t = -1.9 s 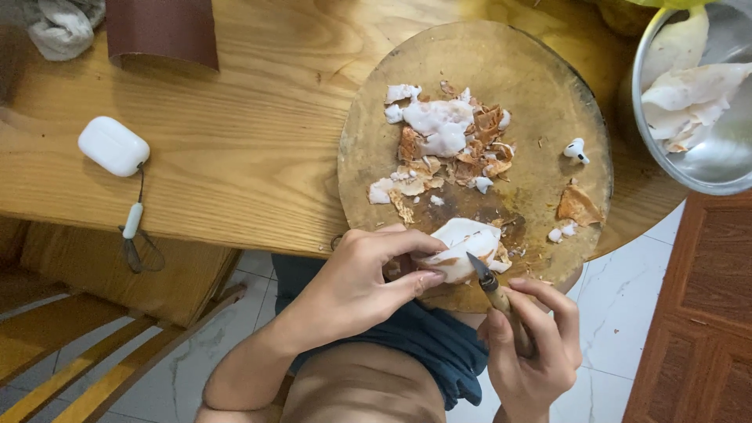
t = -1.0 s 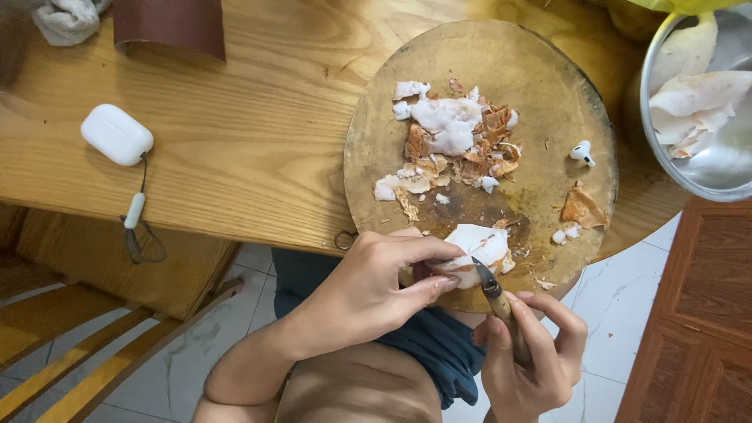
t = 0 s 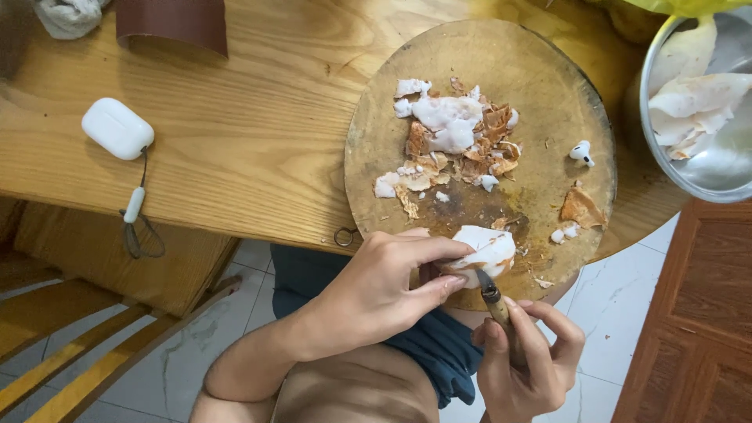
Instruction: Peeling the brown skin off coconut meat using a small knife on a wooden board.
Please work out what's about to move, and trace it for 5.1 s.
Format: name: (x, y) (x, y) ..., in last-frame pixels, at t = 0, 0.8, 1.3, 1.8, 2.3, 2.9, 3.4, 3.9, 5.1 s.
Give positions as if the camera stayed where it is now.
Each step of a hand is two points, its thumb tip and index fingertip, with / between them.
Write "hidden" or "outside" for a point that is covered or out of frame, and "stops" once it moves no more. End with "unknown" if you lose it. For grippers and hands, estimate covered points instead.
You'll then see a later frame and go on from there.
white coconut meat piece with brown skin: (482, 254) (484, 257) (484, 254) (486, 255) (486, 257) (486, 259) (487, 259) (490, 260) (505, 261)
small wooden-handled knife: (501, 314) (501, 313) (501, 312) (497, 314) (496, 317) (501, 316) (495, 318) (496, 320) (593, 233)
left hand: (459, 280)/(473, 252) (462, 286)/(476, 260) (466, 286)/(478, 253) (464, 287)/(484, 251) (456, 290)/(489, 224) (459, 289)/(487, 219) (459, 288)/(486, 217) (461, 290)/(495, 220) (482, 276)/(499, 286)
right hand: (498, 318)/(508, 303) (501, 317)/(510, 303) (496, 320)/(509, 305) (494, 321)/(511, 309) (493, 325)/(509, 313) (498, 322)/(512, 309) (492, 325)/(505, 313) (492, 327)/(507, 313) (596, 243)/(582, 240)

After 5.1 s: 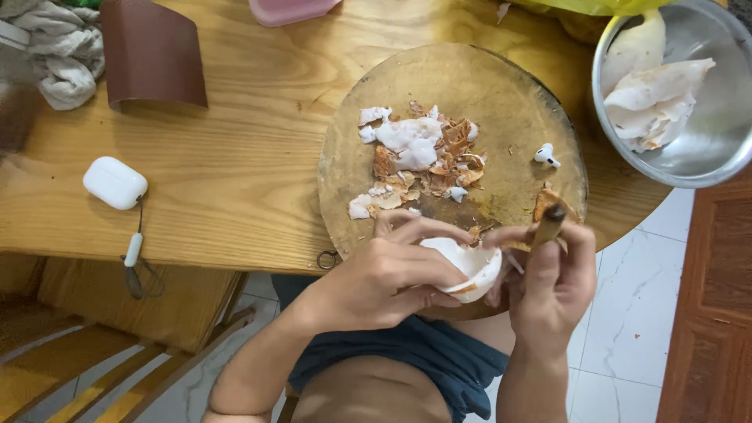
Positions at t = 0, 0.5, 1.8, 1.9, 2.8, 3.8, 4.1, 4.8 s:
small wooden-handled knife: (544, 233) (507, 310) (503, 298) (504, 296) (496, 299) (492, 301) (491, 298) (488, 295)
left hand: (445, 285)/(459, 293) (450, 282)/(461, 288) (452, 280)/(472, 261) (455, 280)/(473, 259) (457, 279)/(467, 262) (458, 277)/(468, 261) (458, 275)/(465, 261) (433, 284)/(461, 253)
right hand: (546, 243)/(538, 240) (506, 317)/(515, 295) (501, 306)/(512, 289) (504, 304)/(511, 288) (496, 307)/(506, 291) (491, 312)/(501, 295) (491, 309)/(500, 294) (489, 305)/(498, 291)

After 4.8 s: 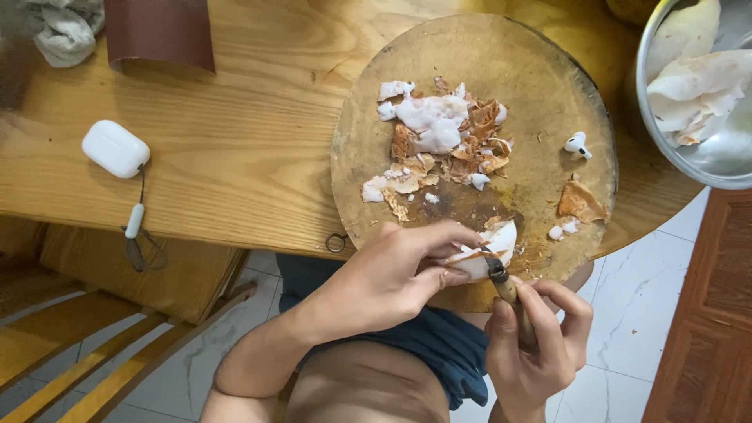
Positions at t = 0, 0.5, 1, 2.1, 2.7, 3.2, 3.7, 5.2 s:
small wooden-handled knife: (506, 290) (507, 293) (504, 289) (501, 295) (499, 298) (496, 300) (491, 297) (483, 302)
left hand: (451, 276)/(484, 246) (473, 275)/(474, 260) (466, 266)/(475, 261) (468, 272)/(483, 256) (459, 275)/(480, 262) (446, 279)/(484, 261) (445, 281)/(486, 255) (430, 289)/(498, 249)
right hand: (507, 301)/(517, 287) (508, 303)/(519, 286) (502, 298)/(515, 282) (501, 301)/(515, 289) (502, 303)/(514, 292) (497, 305)/(509, 290) (492, 303)/(504, 289) (487, 309)/(497, 290)

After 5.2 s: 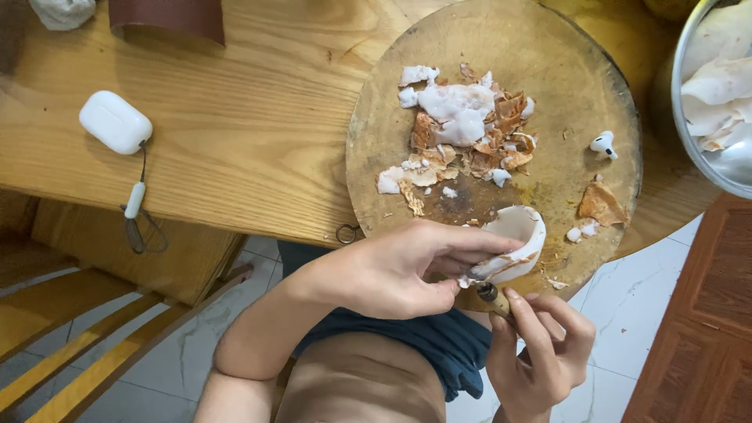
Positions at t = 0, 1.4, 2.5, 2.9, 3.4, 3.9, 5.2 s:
white coconut meat piece with brown skin: (509, 244) (487, 211) (505, 226) (503, 233) (502, 236) (504, 236) (499, 241)
small wooden-handled knife: (501, 305) (572, 214) (563, 271) (543, 283) (536, 291) (533, 291) (525, 304)
left hand: (450, 291)/(523, 253) (466, 256)/(453, 200) (491, 271)/(500, 219) (487, 275)/(510, 251) (489, 278)/(514, 254) (480, 283)/(518, 252) (476, 289)/(517, 246)
right hand: (505, 312)/(516, 293) (578, 230)/(561, 225) (564, 282)/(586, 266) (545, 291)/(559, 273) (535, 299)/(549, 280) (533, 300)/(547, 281) (524, 312)/(540, 294)

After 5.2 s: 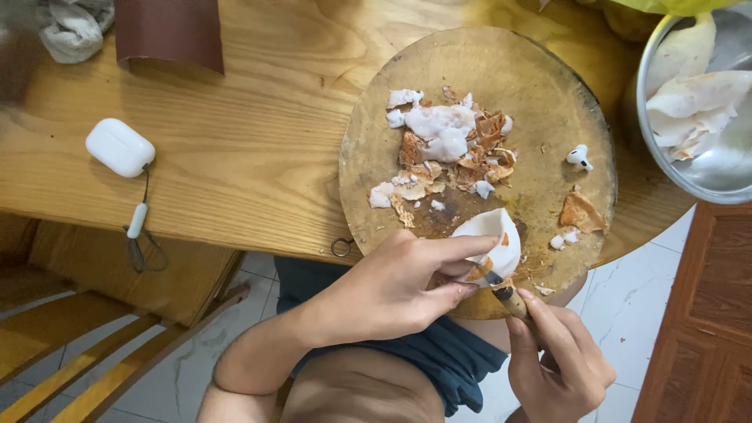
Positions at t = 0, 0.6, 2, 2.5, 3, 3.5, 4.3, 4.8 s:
small wooden-handled knife: (516, 305) (512, 309) (519, 314) (518, 308) (509, 311) (517, 309) (542, 307) (538, 308)
left hand: (468, 290)/(504, 248) (469, 287)/(505, 242) (455, 290)/(502, 237) (463, 287)/(503, 231) (465, 289)/(503, 233) (461, 285)/(508, 230) (452, 292)/(514, 254) (467, 288)/(510, 255)
right hand: (515, 313)/(529, 295) (512, 314)/(524, 298) (520, 322)/(534, 307) (520, 313)/(532, 302) (507, 317)/(522, 301) (517, 313)/(533, 303) (539, 315)/(556, 300) (535, 318)/(550, 300)

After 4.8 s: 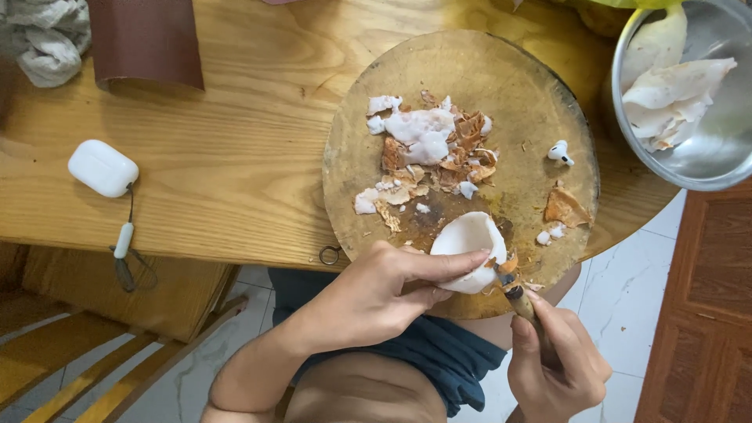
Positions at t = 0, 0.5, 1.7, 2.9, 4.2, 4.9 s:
white coconut meat piece with brown skin: (469, 251) (470, 250) (442, 229) (456, 251) (462, 261) (462, 262)
small wooden-handled knife: (523, 305) (519, 303) (545, 314) (532, 324) (527, 327) (492, 325)
left hand: (449, 291)/(488, 255) (456, 291)/(488, 261) (424, 248)/(415, 216) (449, 299)/(460, 272) (455, 309)/(464, 287) (457, 312)/(459, 303)
right hand: (520, 316)/(534, 297) (515, 312)/(531, 293) (537, 320)/(562, 309) (525, 328)/(544, 313) (519, 329)/(539, 308) (489, 325)/(509, 317)

